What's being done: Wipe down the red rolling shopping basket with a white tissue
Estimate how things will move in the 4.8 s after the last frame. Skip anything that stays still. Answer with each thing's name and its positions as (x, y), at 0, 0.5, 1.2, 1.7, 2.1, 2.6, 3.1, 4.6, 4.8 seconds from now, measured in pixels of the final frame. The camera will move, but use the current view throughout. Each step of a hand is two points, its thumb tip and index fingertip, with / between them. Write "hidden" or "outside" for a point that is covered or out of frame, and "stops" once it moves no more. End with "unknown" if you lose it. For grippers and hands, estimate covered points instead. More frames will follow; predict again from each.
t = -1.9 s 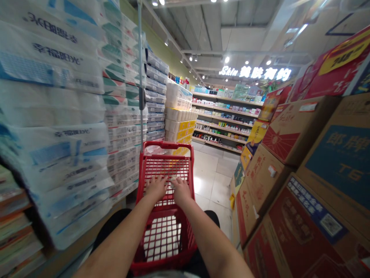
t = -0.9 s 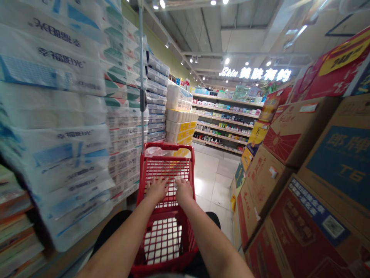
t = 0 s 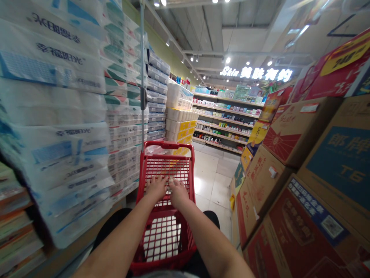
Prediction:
white tissue: (171, 180) (169, 187) (169, 197) (170, 192) (178, 186) (175, 190) (176, 188) (173, 189) (173, 190)
right hand: (173, 192)/(169, 185) (172, 196)/(168, 190) (170, 211)/(165, 196) (173, 203)/(169, 188) (182, 195)/(178, 186) (181, 196)/(177, 190) (181, 195)/(178, 189) (178, 196)/(173, 187) (178, 195)/(174, 187)

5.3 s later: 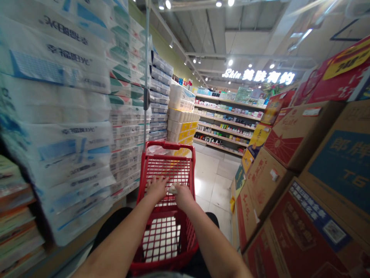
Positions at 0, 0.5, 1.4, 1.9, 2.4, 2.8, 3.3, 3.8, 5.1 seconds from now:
red rolling shopping basket: (166, 205) (167, 206) (166, 197) (165, 202) (166, 199) (166, 196) (166, 196) (165, 193) (167, 200)

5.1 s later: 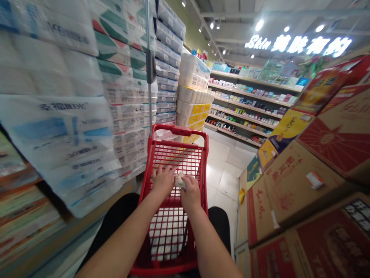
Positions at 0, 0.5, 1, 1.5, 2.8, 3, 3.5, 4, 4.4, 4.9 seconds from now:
left hand: (174, 175)/(177, 168) (174, 176)/(177, 169) (174, 176)/(177, 169) (174, 177)/(176, 169) (173, 177)/(176, 170) (172, 176)/(176, 169) (172, 177)/(176, 170) (174, 180)/(176, 171) (170, 195)/(179, 178) (168, 196)/(181, 179)
right hand: (185, 188)/(180, 179) (185, 189)/(180, 179) (186, 187)/(181, 179) (182, 190)/(176, 183) (180, 191)/(174, 185) (182, 188)/(178, 183) (180, 191)/(177, 183) (179, 187)/(176, 183) (181, 184)/(180, 182) (185, 185)/(182, 180)

